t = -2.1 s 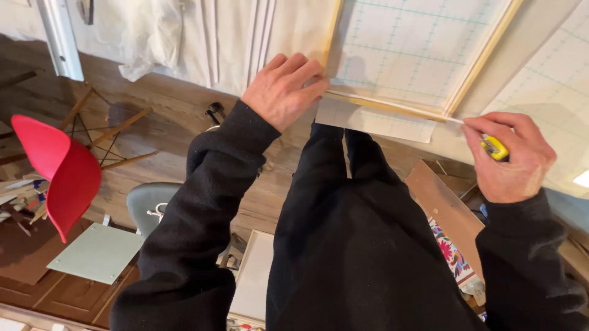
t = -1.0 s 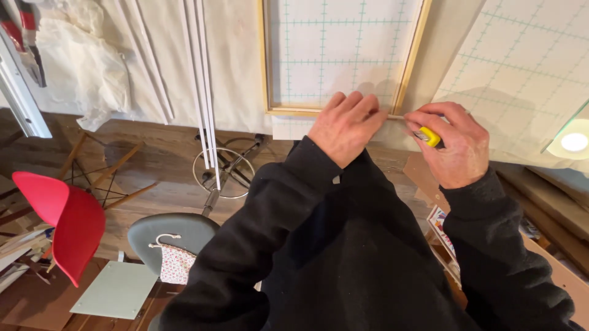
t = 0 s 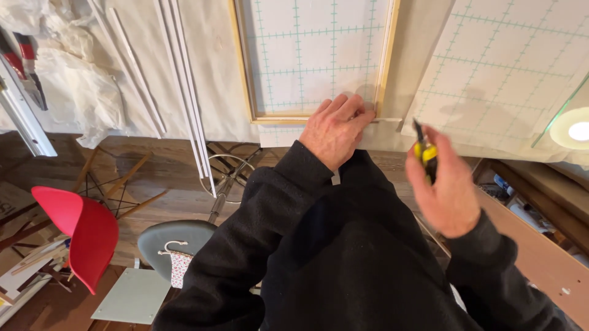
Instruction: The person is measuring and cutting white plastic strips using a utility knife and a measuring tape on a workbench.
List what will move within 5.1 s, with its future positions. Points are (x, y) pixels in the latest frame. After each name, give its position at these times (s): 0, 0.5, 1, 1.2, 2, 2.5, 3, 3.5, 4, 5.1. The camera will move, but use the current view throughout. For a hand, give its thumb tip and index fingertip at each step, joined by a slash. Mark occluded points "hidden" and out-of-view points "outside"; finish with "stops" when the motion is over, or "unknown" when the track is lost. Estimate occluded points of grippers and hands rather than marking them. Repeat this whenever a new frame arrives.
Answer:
yellow and black utility knife: (425, 154) (381, 175) (376, 169) (377, 168) (375, 167) (375, 166) (376, 166) (376, 166) (411, 167) (355, 180)
thin white plastic strip: (304, 116) (306, 115) (304, 115) (305, 114) (303, 114) (302, 114) (303, 114) (304, 115) (305, 119) (279, 148)
left hand: (357, 132)/(371, 117) (358, 127)/(371, 117) (356, 127)/(369, 116) (361, 125)/(370, 115) (360, 127)/(369, 116) (360, 126)/(369, 118) (362, 126)/(367, 118) (362, 126)/(365, 119) (364, 128)/(369, 121) (328, 156)/(336, 140)
right hand: (412, 156)/(421, 130) (374, 166)/(377, 142) (368, 159)/(374, 133) (367, 158)/(374, 133) (365, 158)/(374, 132) (366, 156)/(374, 131) (367, 156)/(374, 132) (368, 156)/(375, 132) (404, 158)/(404, 136) (348, 185)/(357, 157)

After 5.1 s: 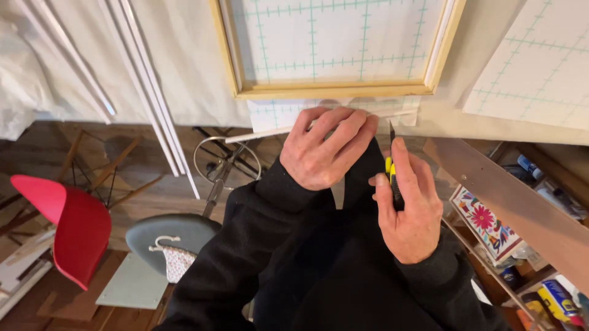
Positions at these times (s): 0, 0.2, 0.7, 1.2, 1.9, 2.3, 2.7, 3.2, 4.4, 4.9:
yellow and black utility knife: (393, 172) (392, 167) (386, 167) (382, 165) (381, 166) (381, 166) (382, 164) (376, 162) (390, 174) (466, 143)
thin white plastic strip: (287, 130) (286, 131) (286, 133) (285, 133) (287, 133) (286, 132) (288, 131) (286, 135) (279, 146) (273, 147)
left hand: (355, 139)/(370, 115) (352, 138)/(372, 116) (354, 143)/(373, 122) (352, 145)/(371, 121) (354, 140)/(373, 120) (354, 138)/(373, 120) (358, 140)/(374, 121) (357, 144)/(373, 124) (353, 153)/(368, 134) (342, 148)/(352, 132)
right hand: (381, 177)/(398, 139) (380, 174)/(399, 136) (376, 174)/(394, 137) (372, 172)/(390, 135) (373, 174)/(388, 137) (374, 174)/(388, 136) (375, 173)/(389, 136) (371, 172)/(386, 137) (381, 180)/(407, 150) (440, 137)/(474, 103)

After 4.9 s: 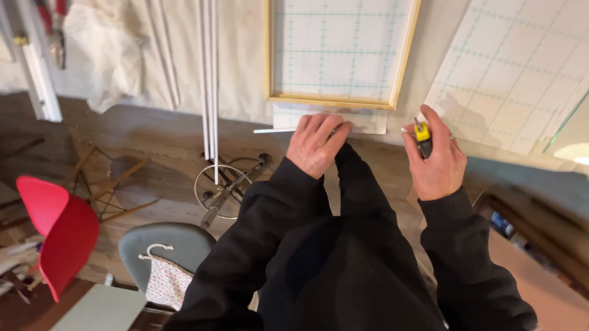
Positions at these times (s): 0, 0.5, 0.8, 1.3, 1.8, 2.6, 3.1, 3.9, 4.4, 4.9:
yellow and black utility knife: (422, 137) (362, 184) (304, 144) (246, 269) (203, 320) stops
thin white plastic strip: (291, 130) (238, 258) (215, 315) (205, 263) (181, 288) (183, 294) (184, 295) stops
left hand: (339, 136)/(348, 122) (289, 264)/(283, 256) (253, 280)/(243, 276) (208, 273)/(204, 258) (183, 302)/(180, 275) (193, 303)/(186, 277) (194, 302)/(188, 278) (192, 303)/(184, 282) stops
right hand: (406, 134)/(425, 108) (359, 193)/(359, 178) (300, 149)/(297, 136) (246, 266)/(223, 255) (204, 306)/(167, 307) (218, 307)/(169, 316) (215, 307)/(169, 314) (211, 310)/(166, 320) (209, 311)/(166, 320) (214, 310)/(167, 316)

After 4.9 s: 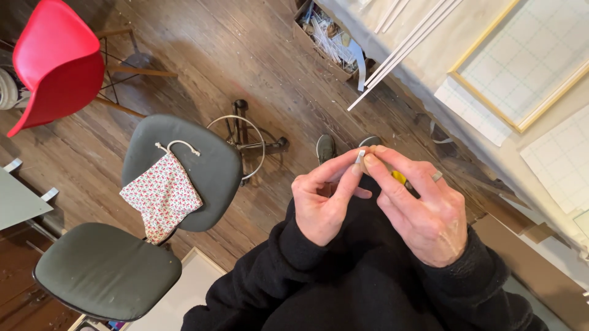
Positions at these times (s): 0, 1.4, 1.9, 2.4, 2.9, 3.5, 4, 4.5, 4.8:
yellow and black utility knife: (399, 177) (397, 177) (396, 176) (395, 176) (398, 176) (396, 179) (420, 180) (410, 188) (397, 190)
thin white plastic strip: (360, 157) (359, 156) (357, 156) (356, 157) (359, 157) (358, 157) (366, 165) (344, 174) (309, 155)
left hand: (358, 170)/(363, 149) (357, 168)/(363, 147) (354, 168)/(360, 147) (354, 169)/(359, 148) (357, 170)/(361, 148) (356, 170)/(361, 149) (359, 177)/(370, 159) (359, 186)/(355, 162) (353, 185)/(349, 170)
right hand: (384, 186)/(370, 156) (383, 188)/(367, 156) (383, 192)/(368, 159) (382, 191)/(365, 157) (380, 179)/(371, 154) (382, 188)/(367, 161) (384, 174)/(392, 157) (377, 179)/(381, 173) (366, 180)/(370, 172)

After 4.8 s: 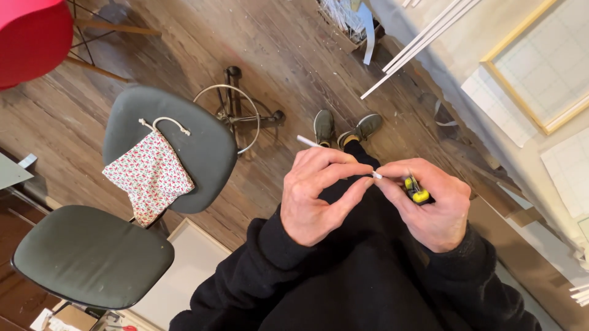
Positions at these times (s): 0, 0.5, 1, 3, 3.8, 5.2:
yellow and black utility knife: (416, 190) (406, 195) (460, 217) (439, 258) (536, 236) outside
thin white plastic strip: (318, 146) (344, 143) (403, 163) (389, 221) (494, 166) (548, 93)
left hand: (368, 184)/(364, 168) (364, 176)/(363, 165) (315, 96)/(313, 95) (339, 154)/(342, 146) (543, 194)/(583, 187) (560, 132)/outside
right hand: (380, 176)/(386, 167) (373, 177)/(382, 169) (447, 194)/(451, 196) (420, 248)/(430, 244) (520, 215)/(526, 208) (580, 142)/(587, 139)

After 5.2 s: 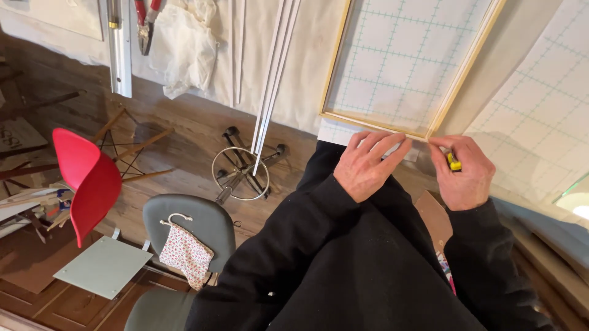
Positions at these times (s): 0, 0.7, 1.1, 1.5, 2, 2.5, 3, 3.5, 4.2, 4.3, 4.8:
yellow and black utility knife: (453, 163) (451, 157) (453, 161) (450, 157) (452, 154) (455, 155) (451, 154) (442, 150) (444, 151) (441, 150) (398, 143)
thin white plastic strip: (373, 124) (363, 120) (365, 121) (355, 121) (360, 120) (366, 117) (362, 120) (380, 125) (380, 126) (380, 124) (370, 125)
left hand: (390, 162)/(407, 140) (403, 147)/(412, 138) (405, 147)/(416, 138) (398, 148)/(406, 142) (403, 149)/(412, 140) (402, 142)/(412, 133) (397, 145)/(412, 132) (341, 129)/(348, 117) (336, 128)/(348, 117) stops
right hand: (434, 146)/(436, 143) (433, 140)/(435, 134) (432, 147)/(437, 138) (431, 150)/(434, 138) (434, 150)/(436, 134) (435, 149)/(438, 134) (433, 148)/(434, 135) (422, 148)/(424, 136) (424, 147)/(426, 134) (423, 147)/(423, 135) (388, 139)/(393, 128)

